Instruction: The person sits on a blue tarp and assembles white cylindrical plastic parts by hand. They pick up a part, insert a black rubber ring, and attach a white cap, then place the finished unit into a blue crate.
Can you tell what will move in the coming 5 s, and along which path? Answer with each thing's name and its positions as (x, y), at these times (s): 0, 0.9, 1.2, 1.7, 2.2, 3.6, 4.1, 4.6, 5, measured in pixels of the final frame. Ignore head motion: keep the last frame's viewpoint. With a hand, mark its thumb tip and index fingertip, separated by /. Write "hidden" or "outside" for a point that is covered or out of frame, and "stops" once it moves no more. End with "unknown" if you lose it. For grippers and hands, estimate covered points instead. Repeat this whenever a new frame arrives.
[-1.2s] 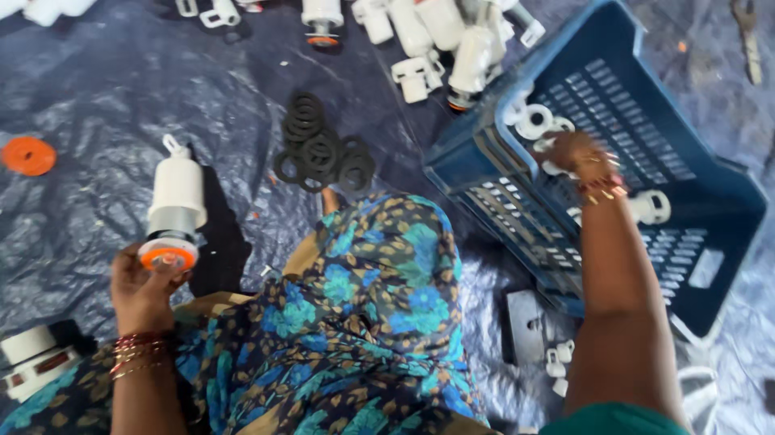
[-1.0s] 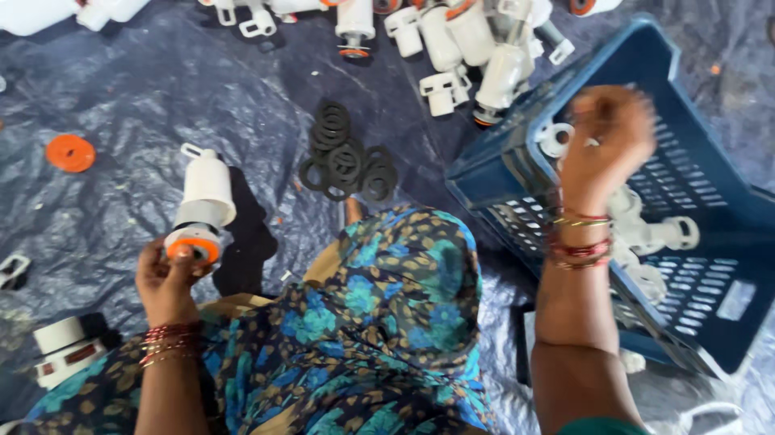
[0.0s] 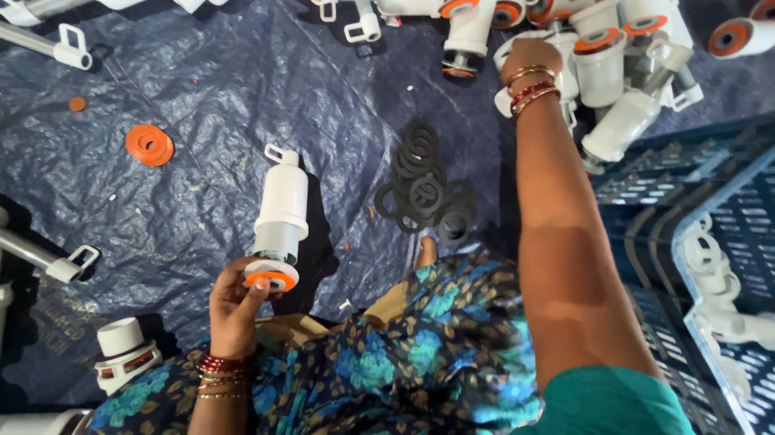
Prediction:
white cylindrical valve body with orange seal: (281, 220) (273, 253) (276, 259) (270, 264) (269, 270) (274, 272) (271, 285) (276, 279) (279, 276)
white slotted cap with tube outlet: (530, 58) (433, 230) (309, 302) (295, 303) (295, 313) (293, 323) (296, 340) (295, 329) (302, 331)
left hand: (264, 280)/(261, 261) (267, 283)/(267, 256) (272, 312)/(278, 271) (264, 327)/(276, 285) (266, 320)/(275, 285) (279, 314)/(274, 287) (289, 329)/(279, 308) (284, 318)/(276, 296) (293, 320)/(290, 300)
right hand: (505, 67)/(517, 51) (456, 261)/(452, 218) (320, 309)/(311, 281) (328, 293)/(317, 272) (308, 315)/(305, 283) (292, 333)/(300, 300) (284, 340)/(292, 313) (294, 330)/(302, 301) (295, 330)/(301, 303)

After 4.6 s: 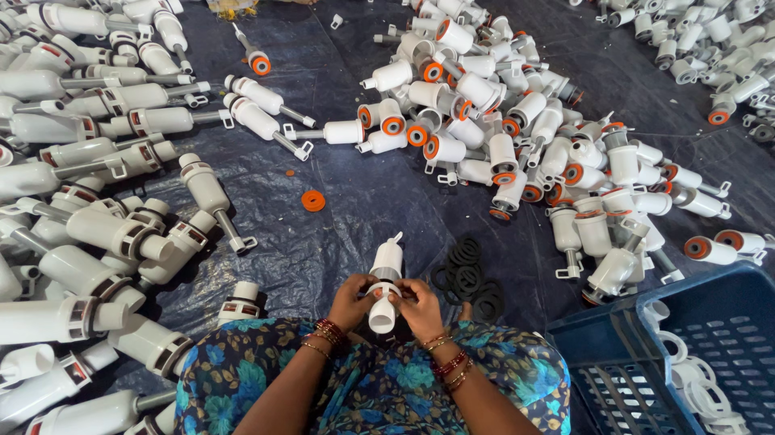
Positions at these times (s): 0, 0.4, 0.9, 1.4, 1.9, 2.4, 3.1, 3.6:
right hand: (390, 296)/(396, 284) (386, 302)/(392, 289) (383, 308)/(391, 298) (392, 296)/(394, 289) (397, 289)/(394, 282) (401, 288)/(398, 280) (397, 295)/(399, 279) (390, 297)/(394, 286)

